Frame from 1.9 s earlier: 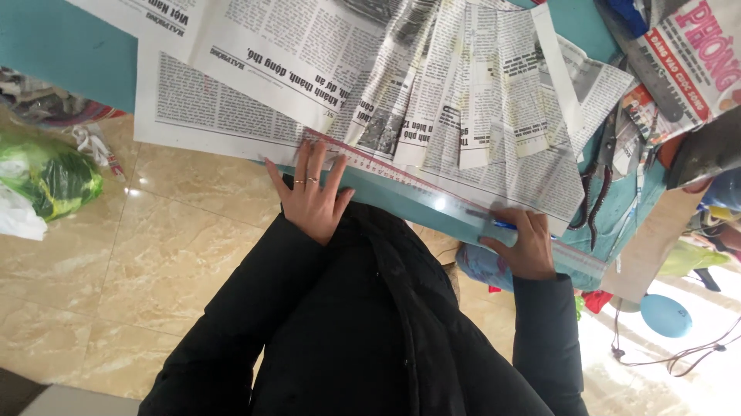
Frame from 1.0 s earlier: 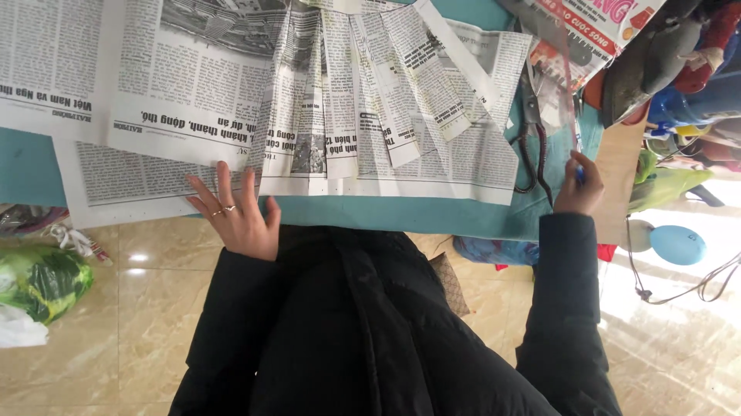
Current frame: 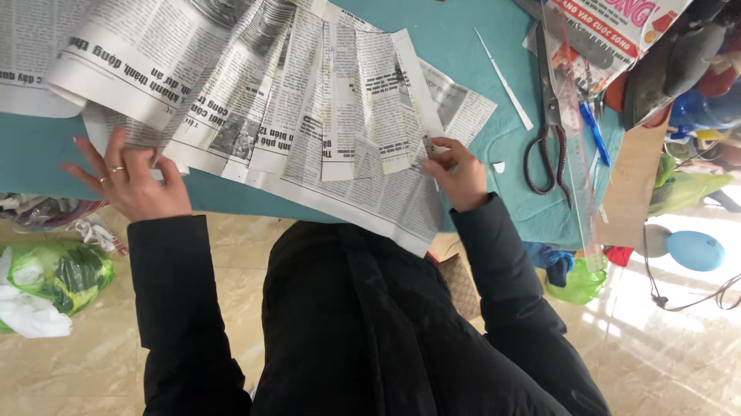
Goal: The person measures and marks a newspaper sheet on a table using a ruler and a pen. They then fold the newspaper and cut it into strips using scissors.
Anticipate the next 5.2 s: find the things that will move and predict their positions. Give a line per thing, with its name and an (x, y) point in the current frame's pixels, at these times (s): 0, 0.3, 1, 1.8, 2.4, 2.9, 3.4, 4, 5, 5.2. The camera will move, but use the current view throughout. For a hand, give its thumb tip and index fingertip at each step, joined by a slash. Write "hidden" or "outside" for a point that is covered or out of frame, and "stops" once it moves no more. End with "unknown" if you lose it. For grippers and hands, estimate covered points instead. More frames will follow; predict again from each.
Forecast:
pleated newspaper sheet: (289, 106) (288, 95) (284, 93) (346, 131) (346, 131) (346, 131) (346, 131) (346, 131) (323, 129) (331, 129)
left hand: (150, 160)/(155, 167) (197, 164)/(180, 143) (358, 204)/(344, 166) (397, 190)/(368, 174) (401, 193)/(368, 181) (403, 207)/(355, 199) (391, 207)/(373, 188) (387, 205)/(374, 183) (383, 219)/(385, 198) (396, 227)/(397, 196)
right hand: (427, 163)/(435, 141) (425, 156)/(428, 139) (424, 179)/(429, 158) (434, 190)/(424, 168) (437, 194)/(412, 166) (447, 195)/(422, 159) stops

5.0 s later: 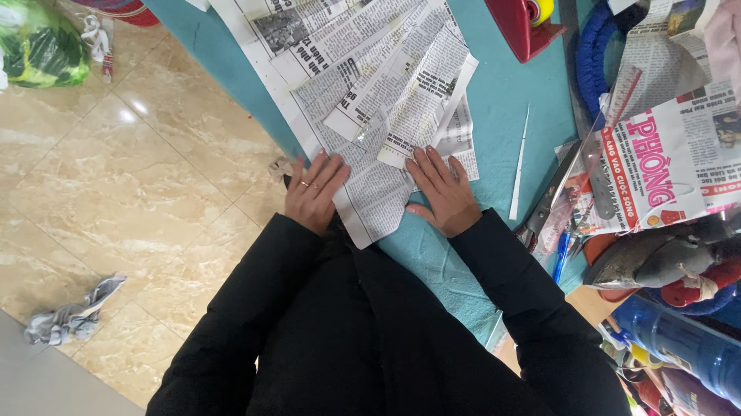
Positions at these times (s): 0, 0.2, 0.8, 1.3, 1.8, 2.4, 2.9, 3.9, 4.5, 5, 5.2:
pleated newspaper sheet: (340, 40) (347, 46) (361, 50) (362, 48) (361, 48) (358, 50) (356, 50) (356, 50) (361, 56) (367, 67) (369, 66)
left hand: (336, 185)/(351, 167) (341, 198)/(362, 173) (361, 191)/(386, 177) (375, 185)/(399, 151) (392, 164)/(406, 132) (390, 215)/(391, 174) (398, 213)/(392, 173) (347, 148)/(313, 110) (335, 138)/(335, 135) (358, 153)/(361, 142) (370, 171)/(366, 143)
right hand: (403, 210)/(406, 162) (402, 209)/(406, 162) (400, 198)/(402, 153) (394, 191)/(394, 150) (403, 163)/(406, 120) (398, 154)/(399, 107) (403, 159)/(402, 114) stops

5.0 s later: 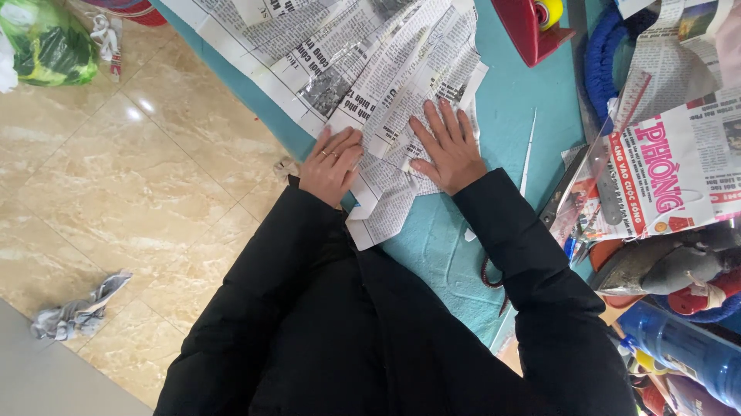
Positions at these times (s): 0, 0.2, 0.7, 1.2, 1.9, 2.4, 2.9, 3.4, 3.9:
left hand: (362, 155)/(365, 144) (373, 174)/(370, 146) (363, 140)/(367, 127) (366, 149)/(379, 127) (360, 151)/(374, 136) (359, 154)/(373, 140) (375, 176)/(369, 151) (363, 154)/(364, 147) (364, 145)/(363, 135)

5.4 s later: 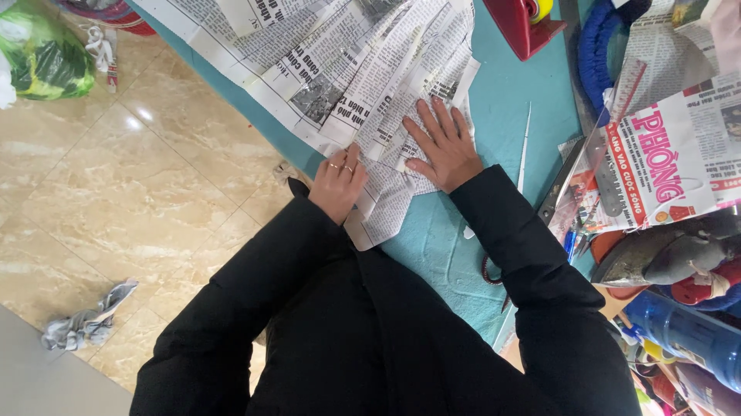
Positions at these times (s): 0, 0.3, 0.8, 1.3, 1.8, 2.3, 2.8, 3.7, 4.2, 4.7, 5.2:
left hand: (368, 167)/(359, 164) (377, 185)/(360, 170) (380, 187)/(365, 169) (378, 177)/(363, 159) (363, 158)/(361, 157) (362, 158)/(359, 161) (380, 192)/(370, 161) (377, 196)/(393, 173) (374, 198)/(399, 167) (373, 201)/(405, 174) (376, 191)/(392, 162)
right hand: (403, 164)/(403, 121) (402, 164)/(403, 119) (398, 161)/(389, 123) (397, 156)/(366, 126) (398, 159)/(366, 130) (396, 161)/(372, 128) (397, 155)/(370, 130) (485, 206)/(505, 175) (496, 242)/(530, 226) (403, 204)/(408, 176) (398, 203)/(412, 173)

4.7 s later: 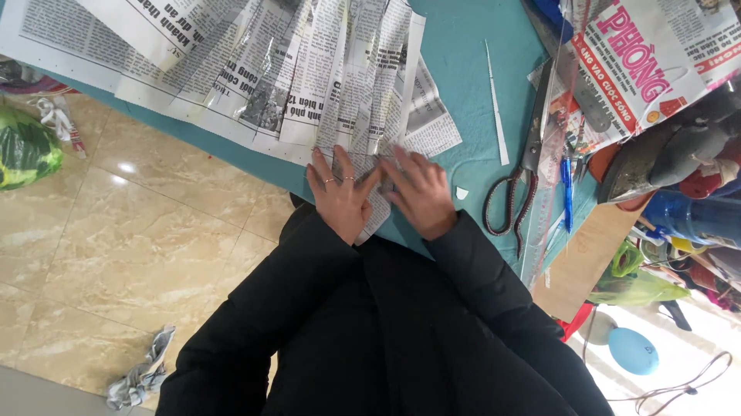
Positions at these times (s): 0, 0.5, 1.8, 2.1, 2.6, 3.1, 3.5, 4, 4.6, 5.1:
left hand: (362, 194)/(384, 159) (360, 185)/(367, 152) (370, 192)/(371, 159) (375, 193)/(371, 159) (340, 152)/(331, 139) (323, 155)/(322, 153) (314, 155)/(316, 153) (304, 152)/(309, 152) (322, 152)/(328, 144) (345, 172)/(335, 150)
right hand: (390, 189)/(386, 160) (386, 189)/(389, 157) (380, 193)/(377, 164) (367, 172)/(362, 148) (355, 152)/(344, 133) (355, 152)/(343, 132) (356, 154)/(348, 133) (358, 154)/(348, 134) (358, 153)/(348, 134) (358, 152)/(343, 129)

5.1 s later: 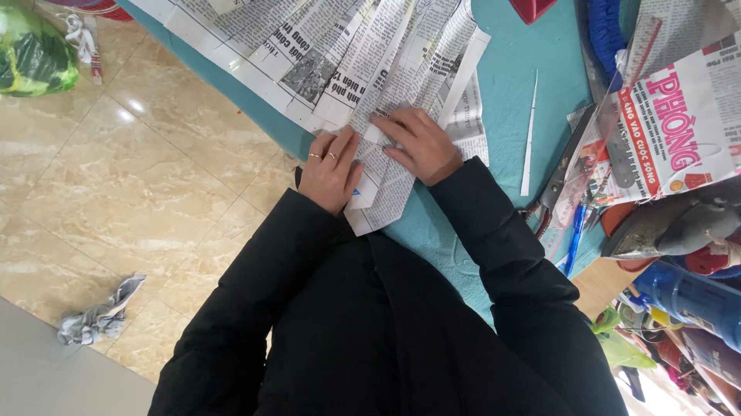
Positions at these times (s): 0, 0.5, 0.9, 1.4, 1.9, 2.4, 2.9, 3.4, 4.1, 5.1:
large dark scissors: (549, 195) (549, 195) (549, 195) (549, 195) (549, 195) (549, 195) (549, 195) (547, 202) (468, 255) (403, 231)
left hand: (364, 162)/(360, 137) (386, 169)/(363, 141) (383, 164)/(363, 124) (360, 142)/(351, 144) (412, 181)/(363, 141) (396, 205)/(385, 150) (397, 213)/(397, 164) (395, 212)/(397, 161) (395, 208)/(397, 158) (394, 210)/(393, 156)
right hand: (382, 145)/(374, 119) (379, 144)/(361, 123) (383, 135)/(370, 98) (383, 132)/(368, 99) (384, 139)/(368, 104) (383, 142)/(369, 104) (442, 163)/(461, 117) (509, 231)/(547, 212) (470, 290)/(453, 261) (400, 247)/(391, 230)

